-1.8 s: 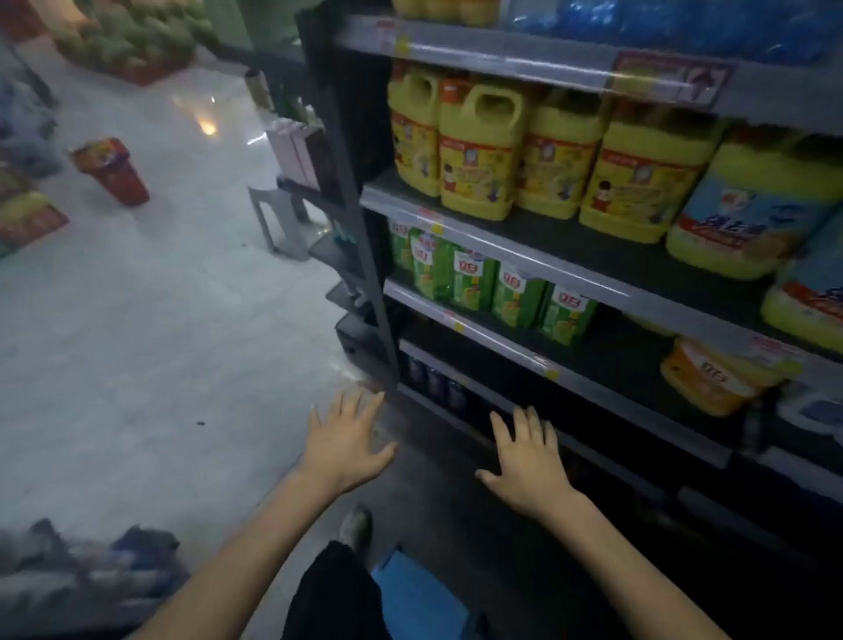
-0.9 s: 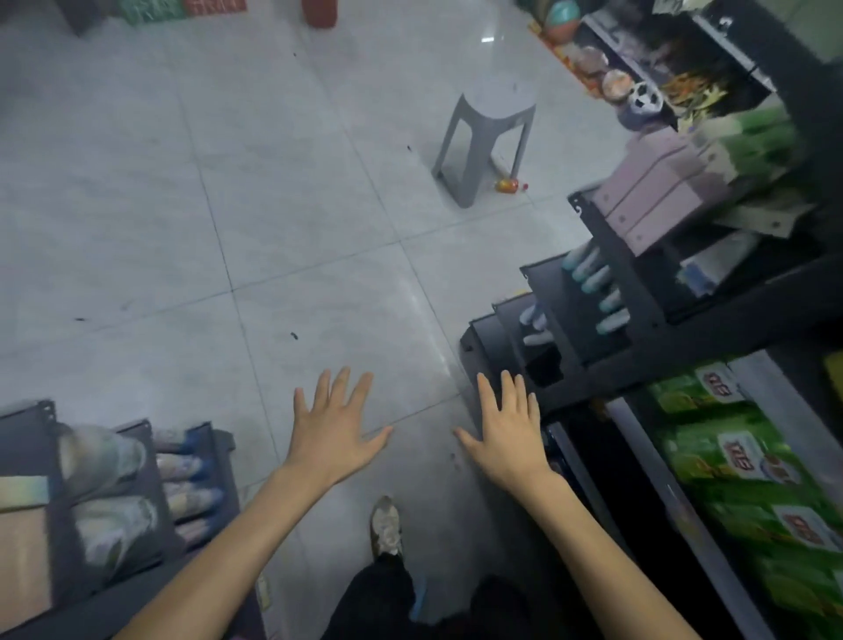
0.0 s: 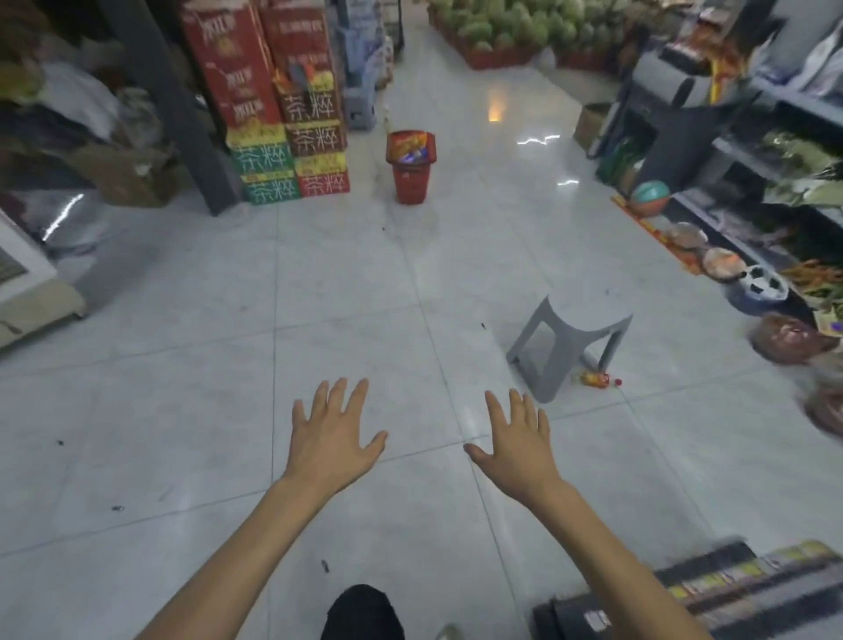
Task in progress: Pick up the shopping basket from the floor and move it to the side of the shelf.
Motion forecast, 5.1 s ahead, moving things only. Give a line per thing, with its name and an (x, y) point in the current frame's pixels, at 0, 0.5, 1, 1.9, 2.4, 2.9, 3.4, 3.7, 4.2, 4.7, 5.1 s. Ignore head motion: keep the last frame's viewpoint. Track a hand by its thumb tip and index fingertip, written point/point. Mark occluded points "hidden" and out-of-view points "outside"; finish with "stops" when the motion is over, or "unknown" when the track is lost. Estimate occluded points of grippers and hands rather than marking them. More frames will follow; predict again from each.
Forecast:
left hand: (385, 426)/(360, 374) (361, 260)/(346, 232) (372, 178)/(365, 155) (395, 104)/(387, 91) (421, 92)/(414, 85) (431, 79)/(419, 76) (415, 67)/(400, 68) (413, 71)/(398, 74) (421, 86)/(408, 94) (413, 132)/(408, 140) (405, 156)/(406, 163)
right hand: (466, 437)/(494, 387) (439, 258)/(459, 224) (423, 183)/(441, 158) (429, 107)/(438, 92) (451, 94)/(458, 84) (455, 73)/(456, 65) (428, 53)/(424, 46) (426, 59)/(418, 57) (422, 75)/(410, 75) (414, 113)/(405, 114) (404, 134)/(401, 134)

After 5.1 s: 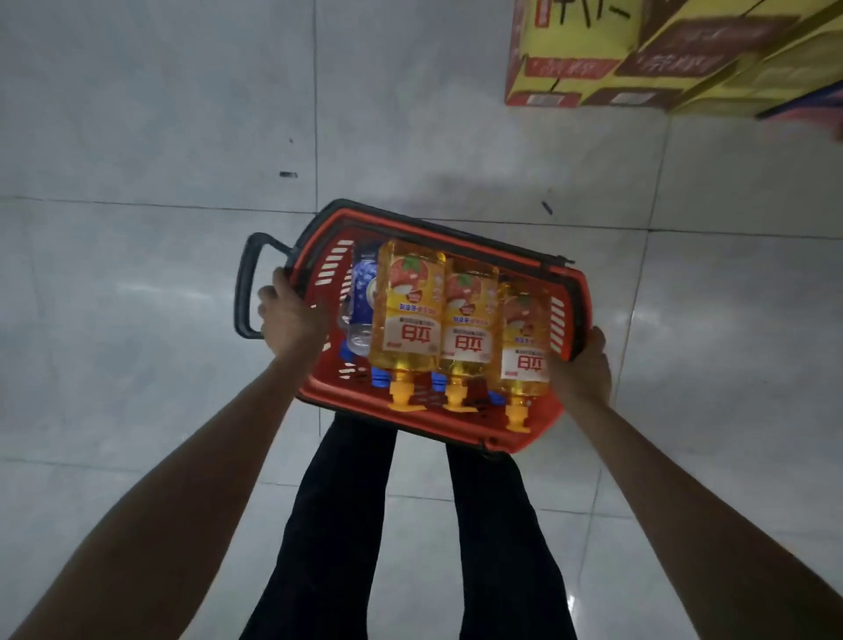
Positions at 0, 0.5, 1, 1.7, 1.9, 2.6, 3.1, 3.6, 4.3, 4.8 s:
red shopping basket: (435, 327) (431, 329) (404, 373) outside outside outside outside outside outside outside
yellow dish soap pump bottle: (408, 317) (406, 317) (361, 360) outside outside hidden hidden hidden hidden hidden
yellow dish soap pump bottle: (468, 327) (466, 328) (445, 366) outside outside hidden hidden hidden hidden hidden
left hand: (325, 290)/(288, 278) (317, 280)/(301, 292) (217, 345)/(210, 340) outside outside unknown
right hand: (549, 343)/(580, 332) (551, 337)/(568, 347) (570, 369)/(596, 372) unknown

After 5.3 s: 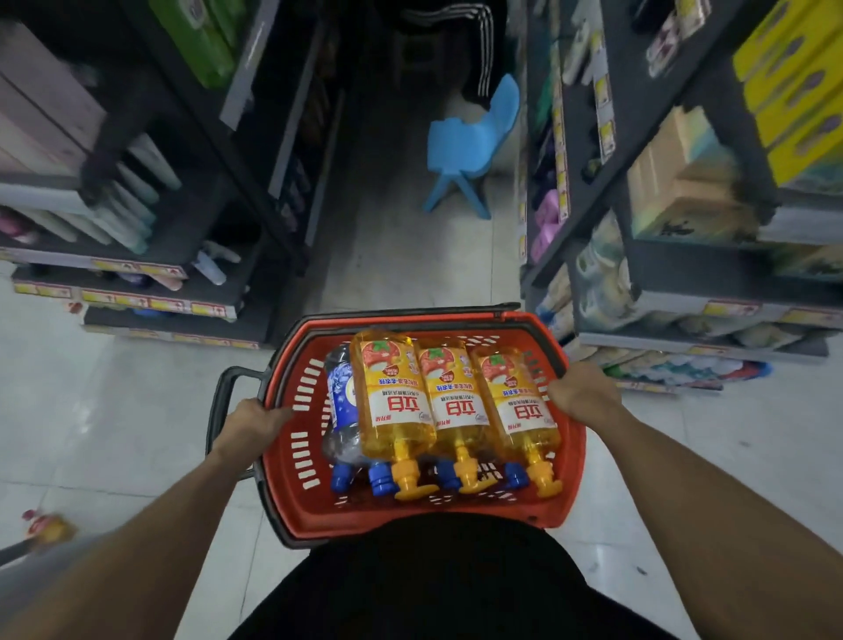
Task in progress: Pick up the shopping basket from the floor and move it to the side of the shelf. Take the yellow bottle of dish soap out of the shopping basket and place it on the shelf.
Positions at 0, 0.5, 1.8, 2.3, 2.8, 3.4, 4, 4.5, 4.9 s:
red shopping basket: (418, 425) (407, 262) (389, 156) (402, 207) (379, 255) (368, 261) stops
yellow dish soap pump bottle: (393, 404) (381, 235) (370, 146) (396, 212) (377, 259) (371, 261) stops
yellow dish soap pump bottle: (454, 405) (431, 229) (377, 118) (384, 186) (362, 237) (349, 248) stops
left hand: (292, 412)/(282, 415) (298, 250)/(288, 262) (363, 190)/(366, 208) (413, 240)/(420, 249) (408, 287)/(414, 291) (405, 285)/(419, 293) (400, 268)/(413, 287) (384, 243)/(368, 254) (386, 239)/(363, 248)
right hand: (547, 377)/(558, 387) (507, 194)/(519, 202) (376, 69)/(380, 71) (363, 158)/(364, 154) (338, 207)/(331, 210) (313, 227)/(304, 225) (327, 216)/(312, 220) (362, 225)/(351, 236) (366, 221)/(359, 231)

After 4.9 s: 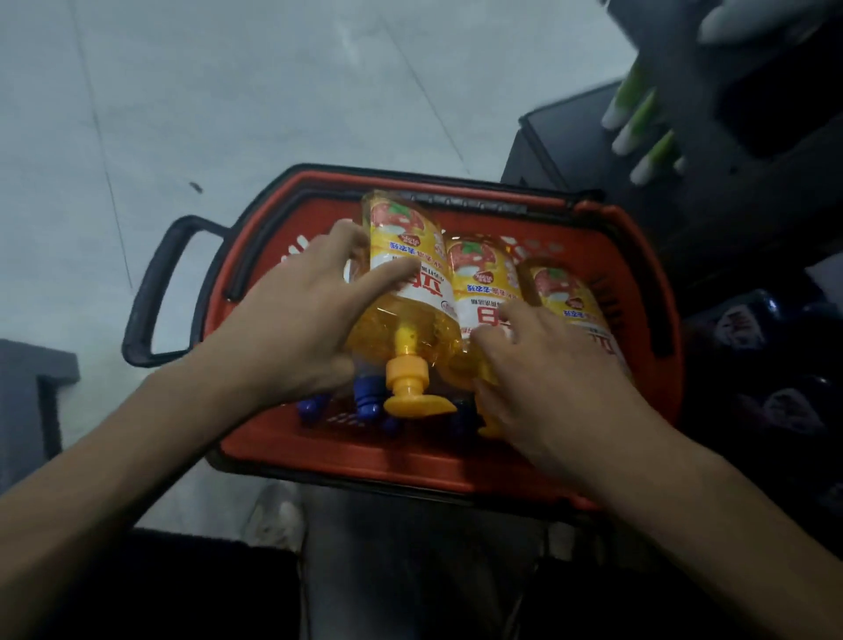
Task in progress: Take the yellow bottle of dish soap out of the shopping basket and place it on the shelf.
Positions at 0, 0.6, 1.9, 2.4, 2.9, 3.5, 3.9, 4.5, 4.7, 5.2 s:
red shopping basket: (441, 337) (441, 337) (427, 357) (412, 357) (407, 370) (384, 384) (378, 350) (348, 352) stops
yellow dish soap pump bottle: (408, 290) (408, 290) (390, 307) (388, 294) (371, 281) (359, 305) (383, 264) (359, 255) (351, 292) (351, 292)
yellow dish soap pump bottle: (481, 303) (481, 303) (474, 356) (468, 348) (428, 362) (417, 376) (396, 349) (372, 342) (394, 345) (394, 345)
left hand: (370, 360)/(409, 261) (348, 365)/(377, 287) (250, 366)/(238, 333) (282, 341)/(211, 312) (246, 260)/(197, 215) (276, 402)/(193, 356) (270, 319)/(237, 242) (233, 316)/(216, 298) (258, 373)/(235, 306) (352, 410)/(354, 305)
right hand: (471, 371)/(470, 324) (563, 460)/(567, 392) (601, 447)/(655, 413) (607, 415)/(659, 368) (512, 497)/(612, 475) (560, 417)/(595, 374) (532, 439)/(571, 403) (460, 433)/(539, 365) (436, 457)/(523, 356) (430, 421)/(449, 344)

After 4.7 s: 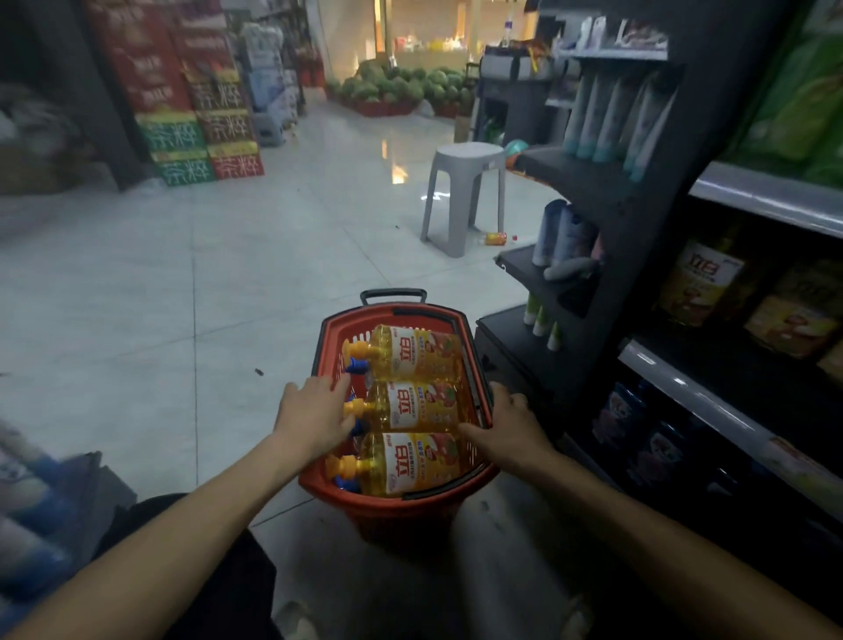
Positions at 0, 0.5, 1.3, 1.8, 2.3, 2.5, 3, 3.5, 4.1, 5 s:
yellow dish soap pump bottle: (411, 352) (411, 352) (391, 343) (393, 347) (405, 341) (444, 324) (565, 357) (656, 365) (787, 329) (787, 312)
left hand: (357, 407)/(346, 377) (413, 400)/(411, 359) (398, 383)/(394, 357) (410, 360)/(402, 331) (403, 385)/(412, 378) (431, 368)/(431, 363) (553, 408)/(544, 361) (635, 423)/(637, 385) (754, 336)/(766, 303) (761, 331)/(754, 295)
right hand: (452, 422)/(486, 383) (448, 405)/(453, 374) (409, 369)/(409, 311) (407, 374)/(405, 325) (412, 362)/(428, 335) (431, 357)/(465, 321) (558, 393)/(571, 349) (653, 392)/(671, 349) (744, 354)/(789, 340) (759, 329)/(807, 325)

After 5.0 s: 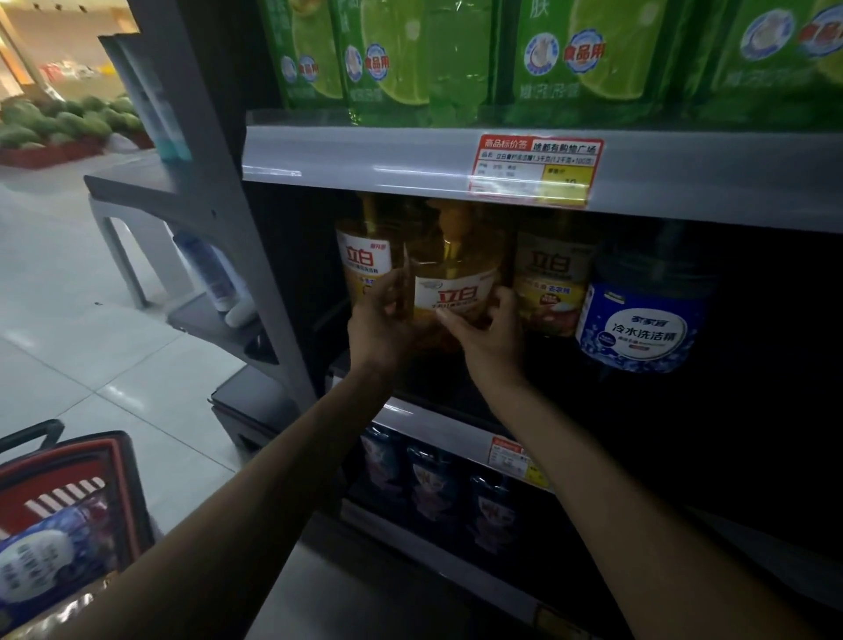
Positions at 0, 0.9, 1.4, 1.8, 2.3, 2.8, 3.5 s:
yellow dish soap pump bottle: (66, 615) (66, 615) (66, 615) (66, 615) outside outside outside
left hand: (438, 315)/(416, 275) (417, 350)/(401, 314) (146, 591)/(152, 483) outside outside outside outside
right hand: (437, 313)/(476, 288) (446, 371)/(460, 322) (232, 496)/(250, 371) outside/(38, 551) outside outside outside

